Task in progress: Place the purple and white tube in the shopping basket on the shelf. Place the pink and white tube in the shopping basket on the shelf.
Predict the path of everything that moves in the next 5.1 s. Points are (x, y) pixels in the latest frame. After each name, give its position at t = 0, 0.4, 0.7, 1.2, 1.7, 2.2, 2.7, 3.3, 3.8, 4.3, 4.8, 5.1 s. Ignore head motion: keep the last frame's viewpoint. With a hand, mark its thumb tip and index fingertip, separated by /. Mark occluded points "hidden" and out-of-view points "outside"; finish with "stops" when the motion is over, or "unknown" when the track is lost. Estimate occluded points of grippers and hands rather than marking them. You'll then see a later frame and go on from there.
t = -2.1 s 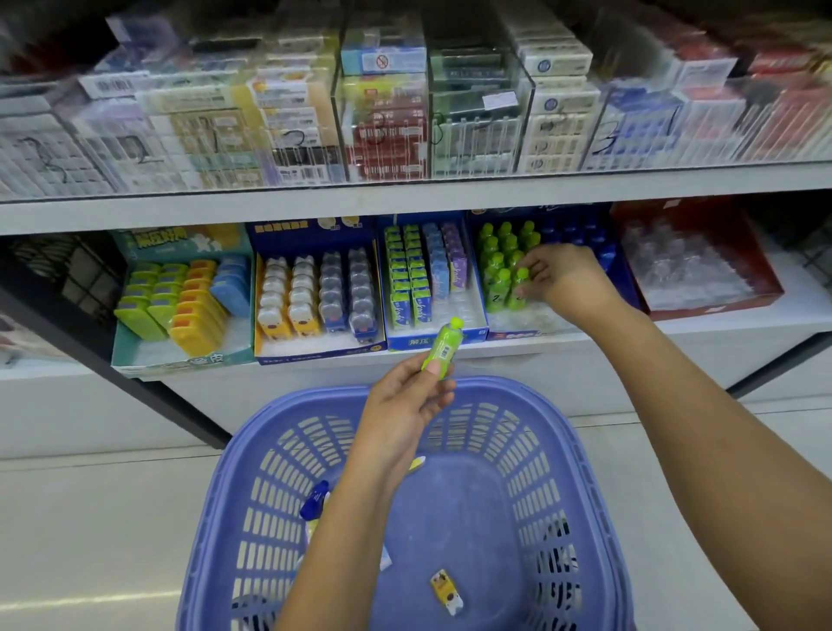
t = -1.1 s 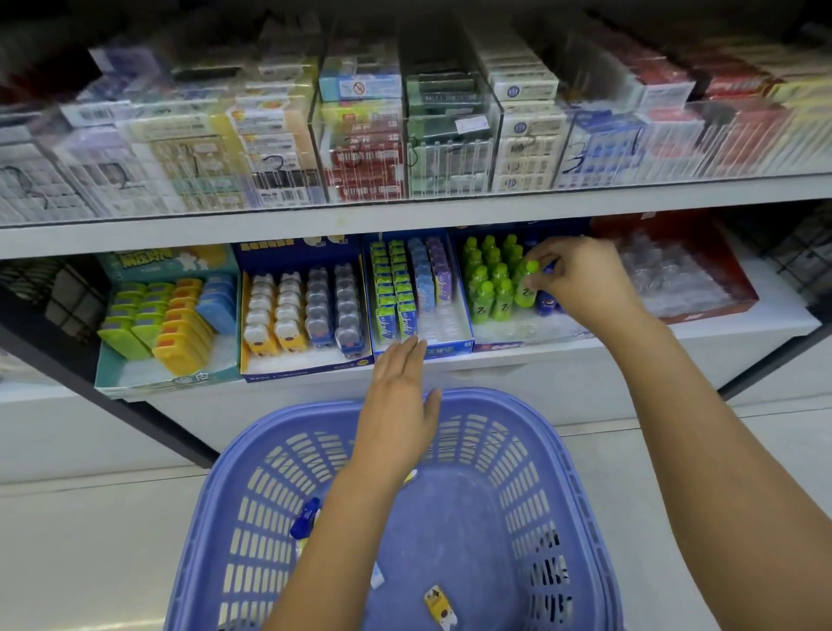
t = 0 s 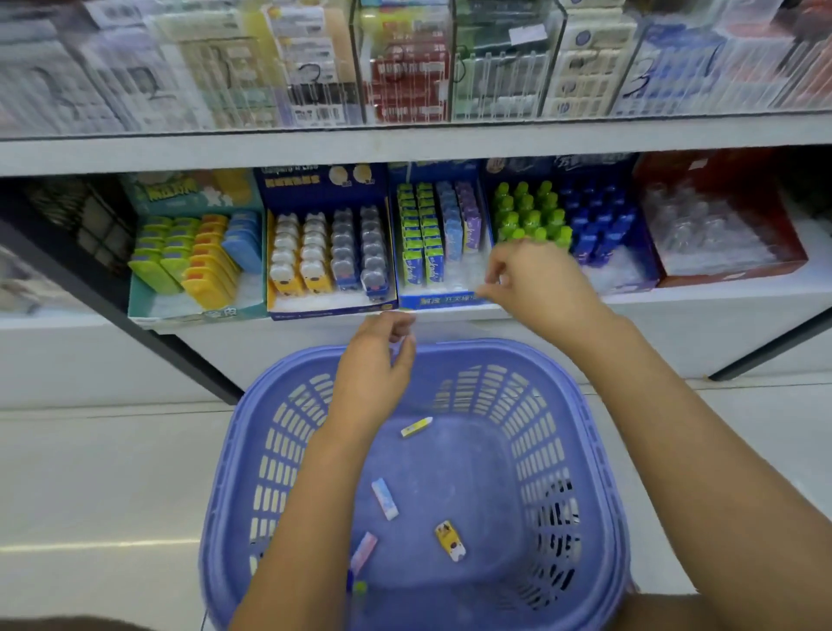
yellow eraser with white cap: (450, 540) (450, 540) (444, 544) (434, 472) (436, 417) (405, 324) (283, 285) (278, 295) stops
purple and white tube: hidden hidden hidden hidden (382, 448) (355, 343) (247, 346) (247, 345) (327, 320) (480, 227) (470, 243) (475, 242)
left hand: (408, 334)/(411, 315) (350, 488)/(342, 477) (326, 494)/(319, 482) (348, 487)/(321, 478) (383, 451)/(387, 448) (350, 322)/(378, 343) (237, 343)/(268, 332) (230, 332)/(271, 335) (305, 293)/(339, 322) (441, 329)/(429, 281) (443, 331)/(434, 280) (375, 340)/(382, 327)
right hand: (478, 288)/(489, 280) (446, 540)/(420, 500) (425, 527)/(437, 528) (433, 489)/(442, 481) (439, 423)/(432, 417) (402, 324)/(391, 298) (287, 285)/(288, 267) (279, 286)/(280, 277) (331, 314)/(328, 296) (489, 219)/(492, 211) (478, 234)/(476, 227) (421, 316)/(422, 290)

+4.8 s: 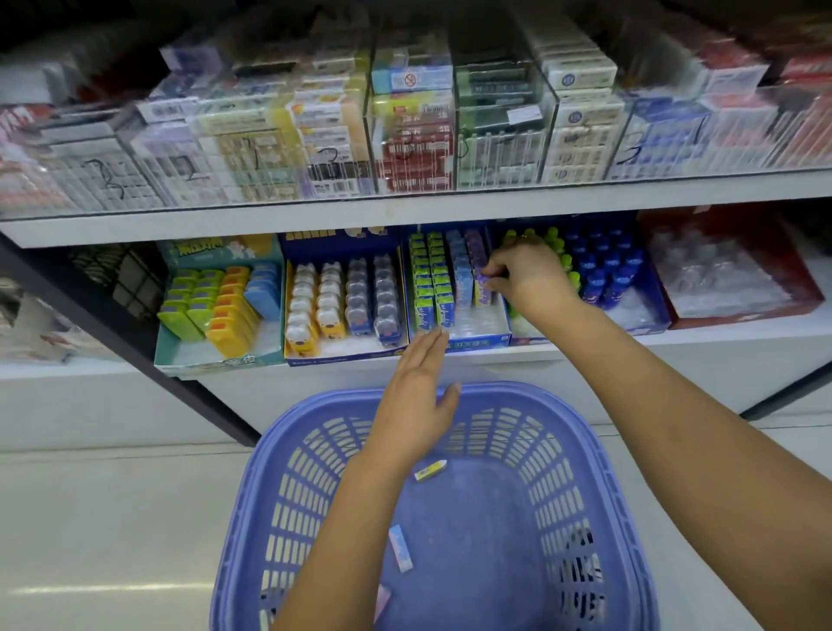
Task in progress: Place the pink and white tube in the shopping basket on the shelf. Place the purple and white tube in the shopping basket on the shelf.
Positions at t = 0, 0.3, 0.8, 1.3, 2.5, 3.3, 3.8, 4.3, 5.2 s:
pink, blue and white tube: (381, 601) (381, 601) (381, 601) (382, 585) (480, 290) (464, 303) hidden hidden (472, 300)
pink, blue and white tube: hidden hidden hidden hidden (381, 403) (406, 382) (444, 320) (466, 304) (468, 313)
left hand: (457, 376)/(447, 325) (390, 385)/(397, 371) (346, 543)/(342, 543) (350, 553)/(336, 549) (379, 357)/(407, 381) (401, 364)/(419, 361) (428, 344)/(430, 331) (453, 382)/(440, 325) (359, 518)/(363, 497)
right hand: (490, 279)/(488, 271) (435, 361)/(436, 335) (386, 574)/(373, 562) (395, 575)/(389, 566) (490, 286)/(496, 273) (473, 293)/(470, 281) (454, 312)/(461, 297) (471, 296)/(470, 284) (413, 499)/(407, 470)

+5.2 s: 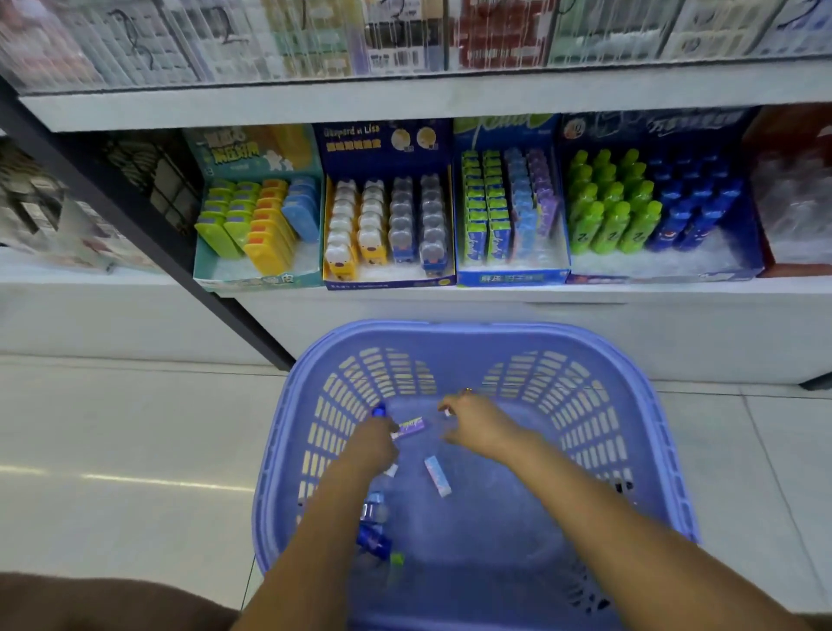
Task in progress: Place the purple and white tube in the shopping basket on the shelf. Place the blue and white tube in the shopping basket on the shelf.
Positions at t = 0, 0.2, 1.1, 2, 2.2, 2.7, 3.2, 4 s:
purple and white tube: (408, 427) (408, 427) (448, 414) (544, 216) (542, 227) hidden hidden (544, 226)
purple and white tube: (391, 468) (397, 459) (427, 416) (467, 311) (467, 307) (509, 265) (547, 233) (543, 241)
left hand: (389, 444)/(392, 425) (390, 470)/(393, 450) (426, 429)/(419, 426) (469, 279)/(497, 298) (469, 293)/(502, 295) (525, 263)/(536, 278) (514, 254)/(526, 198) (447, 356)/(446, 358)
right hand: (443, 431)/(437, 404) (433, 444)/(422, 417) (457, 411)/(446, 398) (553, 208)/(554, 194) (553, 218)/(552, 209) (527, 250)/(521, 235) (559, 220)/(552, 208) (465, 336)/(474, 330)

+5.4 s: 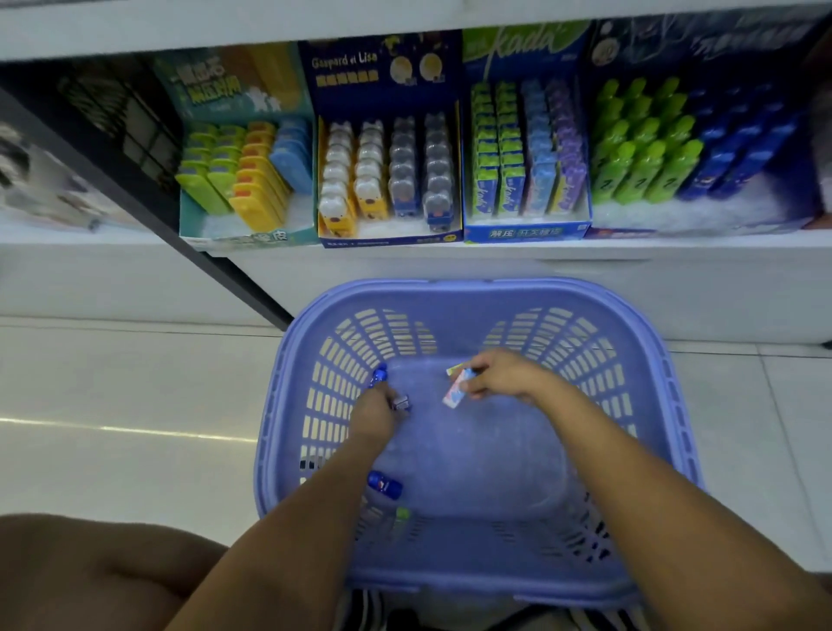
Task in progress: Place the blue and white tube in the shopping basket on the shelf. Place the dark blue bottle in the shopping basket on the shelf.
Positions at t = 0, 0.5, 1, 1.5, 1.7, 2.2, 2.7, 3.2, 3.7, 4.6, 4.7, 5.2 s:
blue, pink and white tube: (458, 386) (583, 160) (550, 188) hidden hidden hidden (544, 197) stops
dark blue eraser with clear cap: (399, 403) (504, 282) (497, 247) (505, 225) (477, 227) (490, 141) (400, 197) (403, 209) stops
dark blue mini bottle: (378, 375) (378, 375) (378, 375) (378, 375) (378, 375) (378, 375) (378, 375) (378, 375) (378, 375) (377, 387) (380, 389) (404, 366)
dark blue mini bottle: (383, 484) (383, 484) (383, 484) (383, 484) (383, 484) (383, 484) (383, 484) (383, 484) (383, 484) (412, 442) (405, 426) (389, 394)
left hand: (397, 404)/(398, 407) (502, 276)/(510, 273) (496, 252)/(502, 248) (492, 231)/(497, 233) (465, 215)/(469, 227) (410, 216)/(411, 204) (417, 260)/(402, 215) (395, 248)/(393, 215) (392, 461)/(396, 445) (409, 434)/(395, 430) (406, 423)/(395, 431) (403, 393)/(376, 403)
right hand: (466, 388)/(458, 381) (583, 161)/(606, 137) (549, 192)/(550, 173) (522, 223)/(507, 166) (475, 242)/(461, 200) (494, 147)/(503, 99) (402, 201)/(403, 178) (404, 191)/(400, 177) (459, 433)/(451, 407) (397, 386)/(378, 375) (384, 382)/(381, 378) (412, 374)/(412, 358)

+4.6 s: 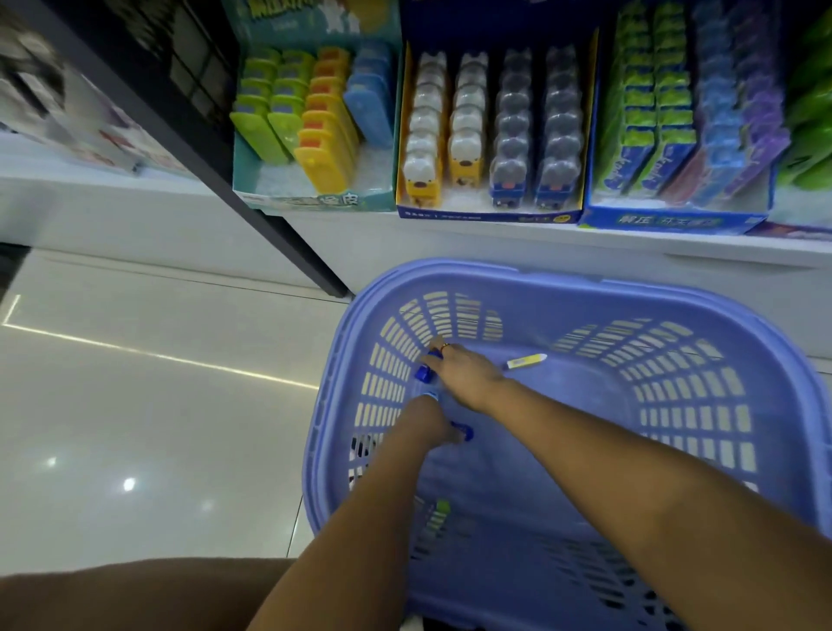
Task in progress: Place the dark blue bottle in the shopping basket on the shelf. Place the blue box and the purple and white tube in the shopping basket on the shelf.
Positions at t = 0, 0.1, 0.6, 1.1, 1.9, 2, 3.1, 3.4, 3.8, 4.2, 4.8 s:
dark blue mini bottle: (426, 370) (429, 372) (462, 356) (581, 332) outside outside outside outside hidden hidden hidden
dark blue mini bottle: (459, 432) (454, 414) (446, 386) (507, 331) (569, 278) (609, 276) outside (820, 255) outside outside outside
left hand: (457, 423)/(440, 415) (454, 412)/(441, 417) (460, 385)/(431, 394) (547, 324)/(531, 342) (559, 246)/(598, 256) (602, 256)/(634, 258) (803, 310)/(796, 252) (808, 278)/(811, 227) outside (807, 296)/outside (813, 287)/outside
right hand: (448, 370)/(427, 355) (433, 365)/(430, 359) (470, 363)/(470, 345) (576, 331)/(558, 296) outside outside outside outside/(810, 201) outside outside outside

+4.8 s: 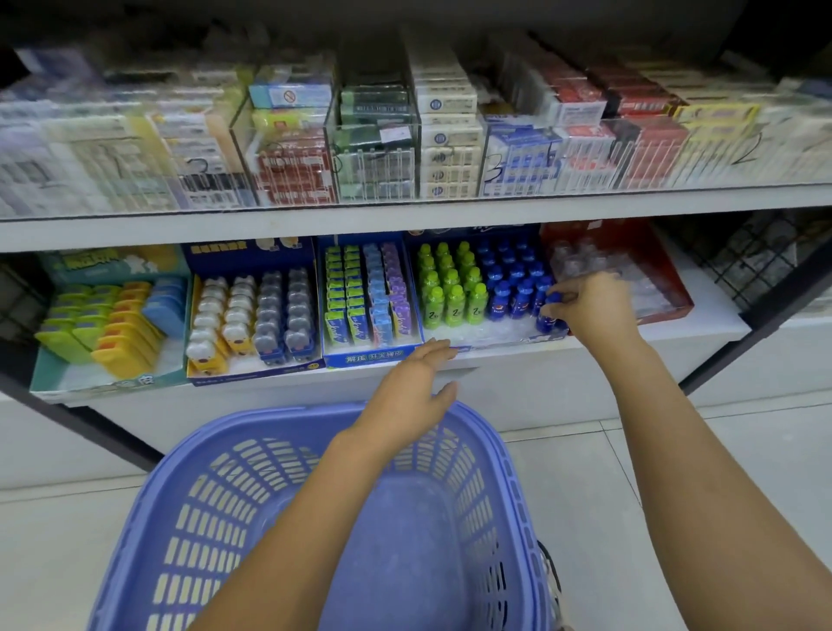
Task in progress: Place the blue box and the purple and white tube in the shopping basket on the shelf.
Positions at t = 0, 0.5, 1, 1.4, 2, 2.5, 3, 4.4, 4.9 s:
purple and white tube with yellow side: (348, 494) (348, 494) (348, 489) (345, 512) (281, 412) (358, 299) (406, 307) (406, 330) (406, 330)
light blue box: (253, 584) (253, 584) (278, 558) (297, 540) (214, 475) (188, 434) (274, 429) (100, 409) (109, 333)
left hand: (455, 378)/(456, 339) (304, 515)/(298, 494) (261, 559)/(260, 558) (308, 529)/(312, 542) (248, 423)/(255, 450) (232, 412)/(242, 417) (317, 425)/(323, 414) (169, 363)/(159, 363) (197, 391)/(166, 350)
right hand: (546, 306)/(551, 293) (357, 466)/(360, 446) (366, 503)/(348, 488) (339, 503)/(351, 515) (292, 411)/(280, 393) (368, 288)/(371, 276) (421, 296)/(420, 286) (185, 406)/(147, 365) (158, 329)/(157, 308)

